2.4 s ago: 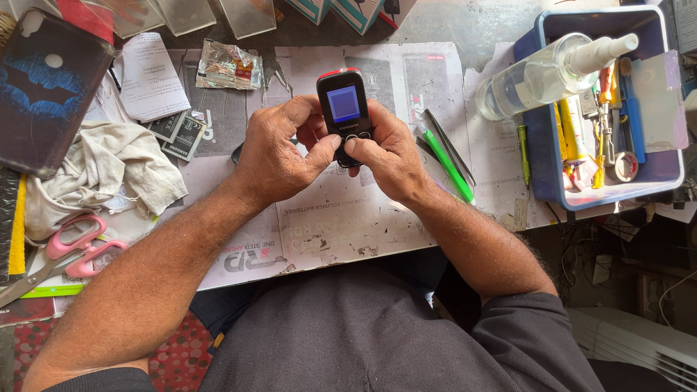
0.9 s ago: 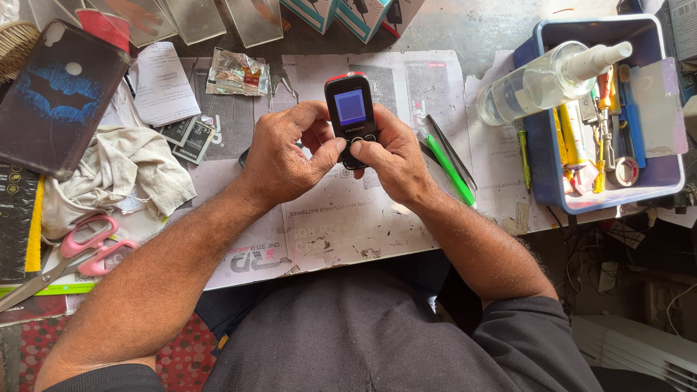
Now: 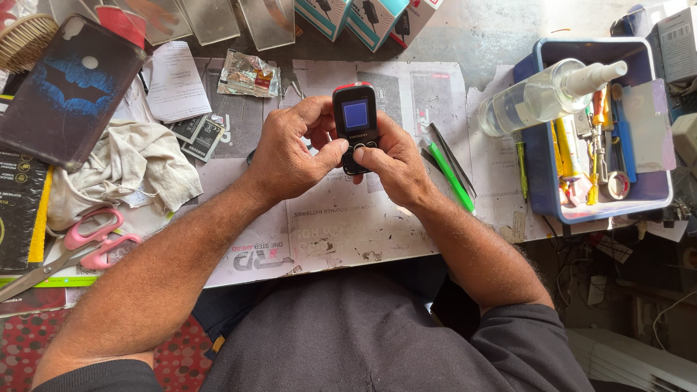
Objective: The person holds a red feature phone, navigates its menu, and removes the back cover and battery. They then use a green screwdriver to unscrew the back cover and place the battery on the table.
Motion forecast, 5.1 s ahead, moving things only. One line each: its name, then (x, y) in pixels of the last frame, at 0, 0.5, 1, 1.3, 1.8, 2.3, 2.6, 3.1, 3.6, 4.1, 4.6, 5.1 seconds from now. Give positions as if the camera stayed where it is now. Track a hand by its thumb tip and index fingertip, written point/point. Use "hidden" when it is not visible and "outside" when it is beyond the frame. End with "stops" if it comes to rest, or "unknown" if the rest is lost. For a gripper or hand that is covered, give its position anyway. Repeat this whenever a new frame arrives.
right hand: (359, 151)/(346, 119) (357, 152)/(346, 118) (359, 152)/(349, 120) (360, 154)/(350, 119) (371, 159)/(350, 120) (369, 159)/(349, 120) (368, 158)/(350, 118) (370, 157)/(350, 118) (373, 151)/(351, 118) (379, 134)/(347, 118) (381, 131)/(349, 118) (361, 160)/(349, 116)

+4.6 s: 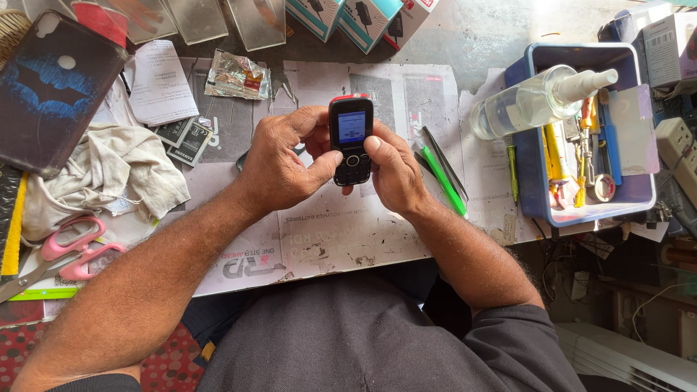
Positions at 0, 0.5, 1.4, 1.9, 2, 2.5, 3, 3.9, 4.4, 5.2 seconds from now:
red and black feature phone: (351, 139) (350, 137) (353, 154) (345, 158) (344, 158) (342, 146) (341, 133) (347, 133) stops
left hand: (334, 158)/(341, 117) (334, 151)/(340, 116) (321, 118)/(327, 111) (328, 121)/(336, 124) (328, 120)/(335, 125) (324, 110)/(332, 112) (334, 130)/(335, 105) (328, 122)/(336, 108) (330, 129)/(339, 105) (335, 148)/(343, 113)
right hand: (375, 139)/(340, 124) (354, 168)/(341, 122) (379, 135)/(308, 173) (376, 131)/(304, 179) (374, 131)/(303, 178) (370, 137)/(316, 161) (352, 154)/(341, 129) (348, 161)/(333, 132) (358, 162)/(336, 131) (358, 156)/(338, 133)

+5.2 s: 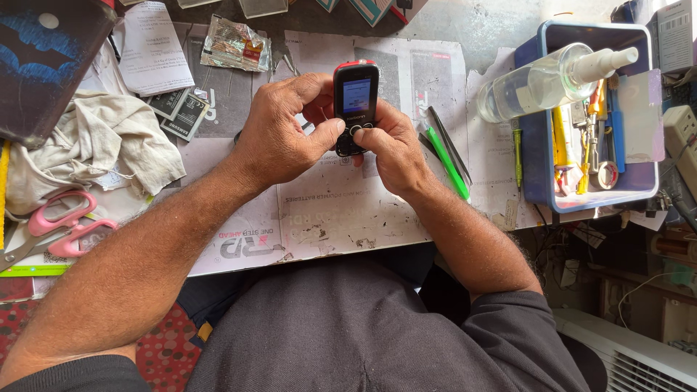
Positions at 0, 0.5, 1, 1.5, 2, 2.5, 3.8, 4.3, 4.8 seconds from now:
red and black feature phone: (355, 109) (316, 144) (312, 146) (308, 147) (311, 142) (313, 145) (311, 139) (315, 140) (321, 97)
left hand: (339, 125)/(349, 88) (310, 130)/(354, 88) (298, 125)/(350, 80) (283, 88)/(352, 81) (290, 81)/(354, 86) (307, 95)/(356, 90) (295, 78)/(345, 87) (300, 81)/(347, 89) (333, 101)/(306, 45)
right hand: (362, 135)/(341, 111) (328, 166)/(311, 152) (323, 169)/(307, 155) (319, 169)/(306, 154) (319, 165)/(305, 150) (320, 166)/(306, 155) (341, 172)/(303, 140) (344, 169)/(307, 144) (331, 136)/(336, 98)

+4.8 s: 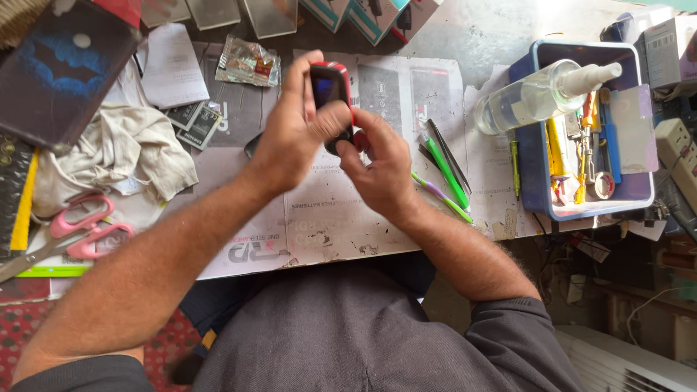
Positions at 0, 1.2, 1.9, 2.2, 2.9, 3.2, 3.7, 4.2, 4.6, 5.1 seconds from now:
red and black feature phone: (332, 107) (334, 118) (344, 109) (346, 104) stops
left hand: (343, 110)/(320, 60) (331, 106)/(334, 101) (334, 107)/(340, 95) (327, 122)/(341, 78) stops
right hand: (341, 144)/(346, 108) (404, 158)/(398, 144) (358, 135)/(347, 130) (360, 131)/(349, 127) (360, 131)/(350, 128) (360, 130)/(350, 128) (358, 130)/(347, 122) (354, 135)/(345, 121) stops

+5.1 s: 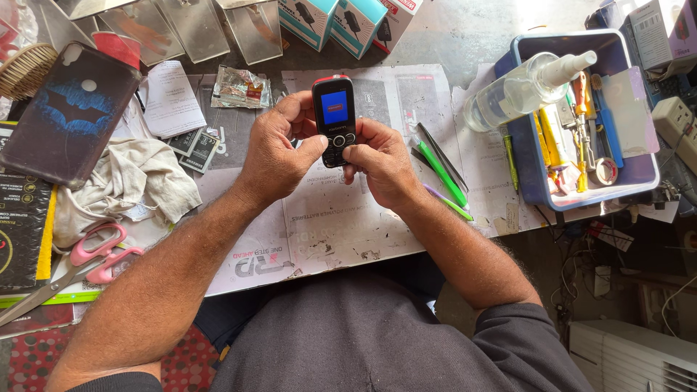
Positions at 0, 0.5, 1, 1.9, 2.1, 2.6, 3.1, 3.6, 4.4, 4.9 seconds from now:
red and black feature phone: (335, 120) (335, 120) (334, 120) (309, 127) (319, 134) (321, 141) (325, 147) (327, 144) (318, 144) (331, 169)
red phone battery: hidden hidden hidden hidden (315, 152) (316, 160) (319, 165) (323, 169) (358, 107) (358, 107)
left hand: (320, 142)/(326, 98) (320, 141)/(326, 100) (320, 142)/(326, 98) (317, 115)/(326, 90) (285, 97)/(342, 109) (303, 117)/(340, 151) (310, 118)/(345, 146) (303, 117)/(339, 156) (327, 121)/(326, 107) (344, 149)/(339, 126)
right hand: (345, 148)/(332, 134) (348, 150)/(335, 137) (349, 151)/(337, 138) (315, 182)/(325, 138) (324, 174)/(329, 138) (327, 174)/(327, 147) (326, 177)/(333, 153) (326, 181)/(348, 162) (410, 94)/(416, 83) (446, 163)/(453, 151)

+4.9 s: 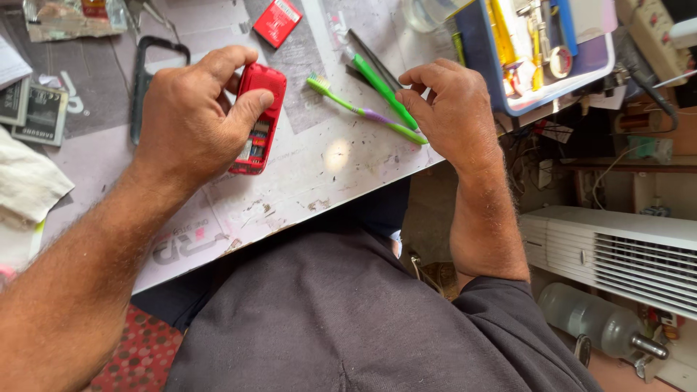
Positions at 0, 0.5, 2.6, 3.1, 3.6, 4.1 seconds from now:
red and black feature phone: (257, 119) (231, 84) (278, 124) stops
yellow-green screwdriver: (458, 48) (458, 48) (175, 138) (79, 187) (132, 141) (270, 10)
left hand: (271, 90)/(258, 58) (209, 54)/(212, 53) unknown
right hand: (398, 95)/(405, 79) (380, 98)/(382, 87) (202, 137)/(198, 90) (127, 176)/(93, 135) (169, 130)/(160, 76) outside

